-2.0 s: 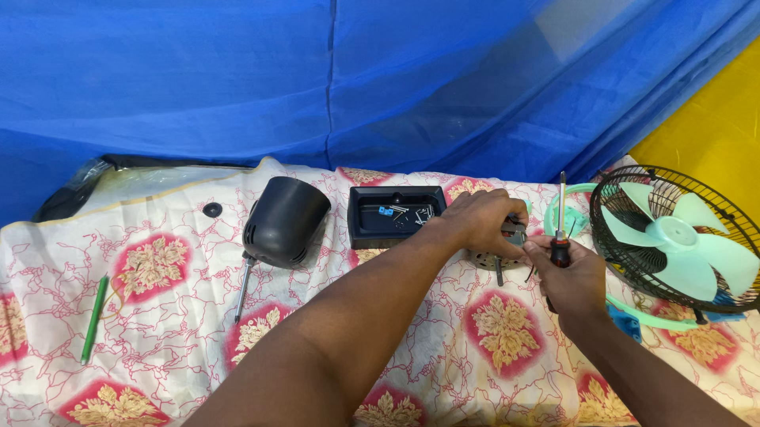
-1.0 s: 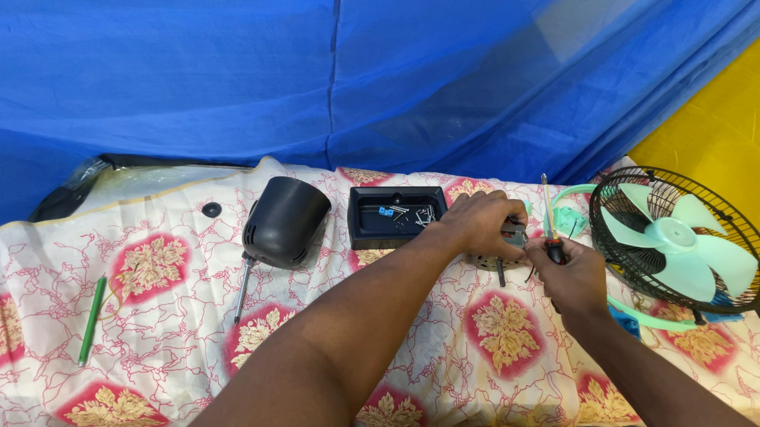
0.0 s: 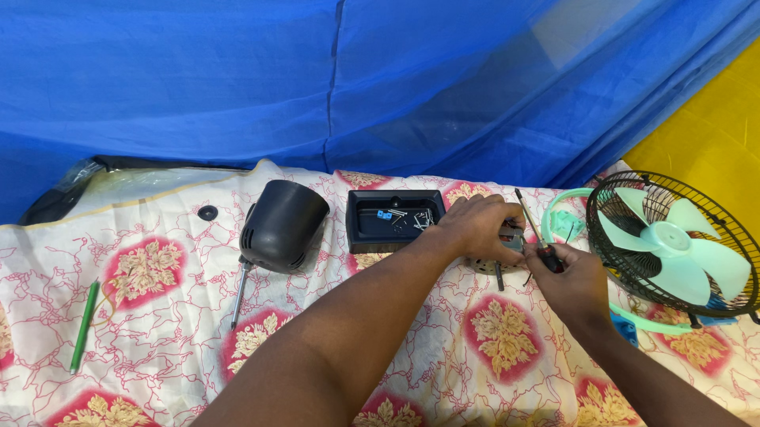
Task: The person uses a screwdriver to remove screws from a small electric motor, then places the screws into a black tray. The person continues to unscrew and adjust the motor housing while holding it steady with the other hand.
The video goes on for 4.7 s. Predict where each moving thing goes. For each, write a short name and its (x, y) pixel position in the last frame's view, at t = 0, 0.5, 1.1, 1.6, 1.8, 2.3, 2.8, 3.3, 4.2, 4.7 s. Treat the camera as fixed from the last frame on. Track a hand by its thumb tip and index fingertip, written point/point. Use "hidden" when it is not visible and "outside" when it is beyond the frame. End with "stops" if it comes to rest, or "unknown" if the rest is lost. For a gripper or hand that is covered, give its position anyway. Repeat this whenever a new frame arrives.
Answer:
screwdriver with black and red handle: (544, 246) (543, 242) (540, 238) (541, 239) (539, 243) (541, 249) (546, 240) (548, 239) (548, 236) (555, 234)

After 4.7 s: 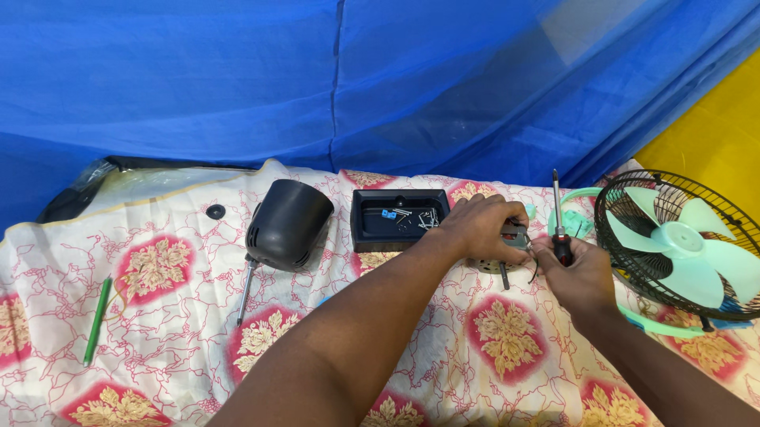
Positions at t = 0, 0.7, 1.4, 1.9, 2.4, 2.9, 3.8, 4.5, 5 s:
screwdriver with black and red handle: (560, 236) (552, 234) (552, 235) (552, 232) (551, 230) (554, 229) (549, 239) (547, 248) (544, 250)
left hand: (522, 265)/(522, 224) (522, 265)/(521, 224) (525, 262)/(517, 219) (530, 260)/(513, 217) (529, 260)/(513, 217) (531, 261)/(513, 216) (535, 255)/(514, 215) (529, 258)/(511, 214) (528, 256)/(513, 210)

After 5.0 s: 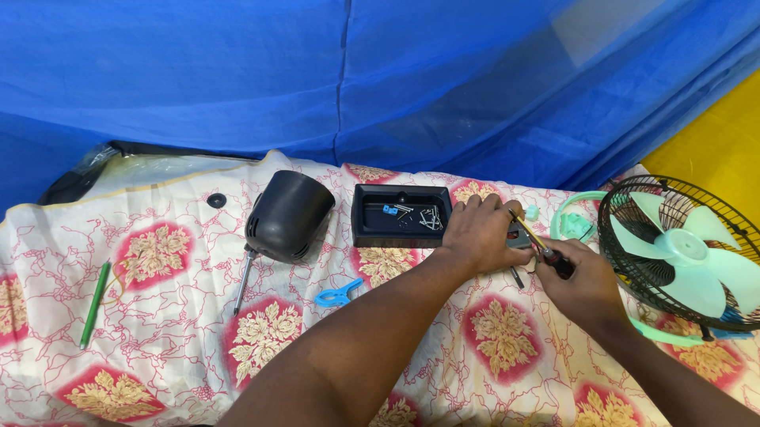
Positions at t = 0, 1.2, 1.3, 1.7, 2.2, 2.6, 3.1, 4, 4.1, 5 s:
screwdriver with black and red handle: (547, 253) (558, 247) (557, 249) (548, 262) (556, 278) (552, 280) (553, 279) (555, 280) (556, 279) (554, 268)
small metal electric motor: (505, 240) (506, 233) (504, 232) (499, 229) stops
left hand: (531, 259)/(517, 211) (513, 253)/(507, 199) (496, 251)/(490, 190) (486, 245)/(477, 228) (486, 242)/(478, 231) (484, 243)/(477, 232) (482, 242)/(477, 234) (481, 245)/(482, 233) (481, 245)/(480, 231) (487, 238)/(480, 229)
right hand: (539, 265)/(541, 241) (548, 262)/(553, 248) (546, 265)/(553, 247) (546, 275)/(551, 263) (548, 285)/(555, 276) (551, 296)/(557, 278) (552, 296)/(564, 282) (549, 294)/(568, 282) (551, 295)/(568, 283) (552, 283)/(556, 274)

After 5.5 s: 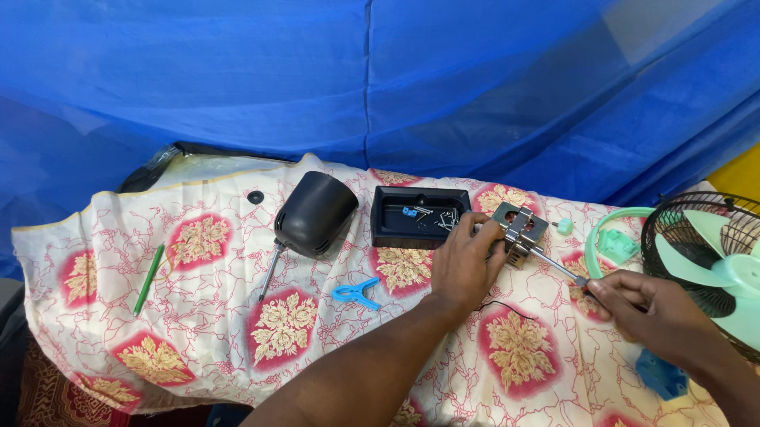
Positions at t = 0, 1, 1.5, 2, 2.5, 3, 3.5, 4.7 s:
right hand: (589, 299)/(595, 295) (587, 290)/(600, 314) (578, 288)/(586, 296) (578, 306)/(585, 292) (581, 307)/(598, 291) (579, 301)/(596, 280) (577, 300)/(589, 288) (579, 288)/(584, 293)

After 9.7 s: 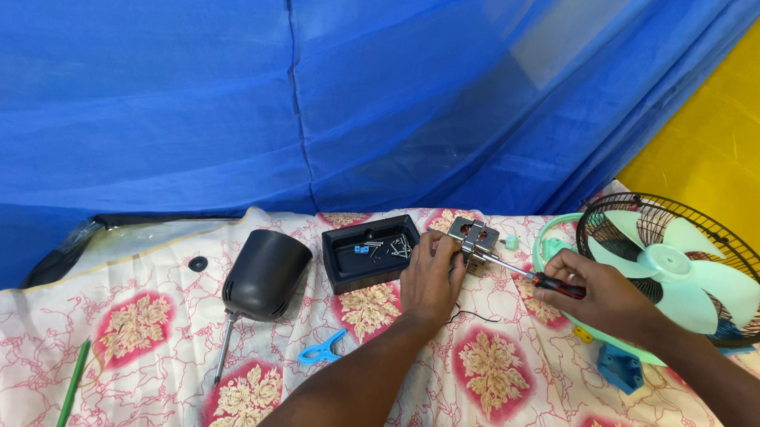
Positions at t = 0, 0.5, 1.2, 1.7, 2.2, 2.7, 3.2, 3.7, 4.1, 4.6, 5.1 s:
right hand: (531, 292)/(541, 277) (537, 297)/(549, 285) (533, 289)/(544, 279) (529, 290)/(545, 284) (531, 277)/(550, 296) (532, 282)/(539, 293) (538, 284)/(546, 298) (529, 283)/(530, 300) (524, 292)/(537, 302) stops

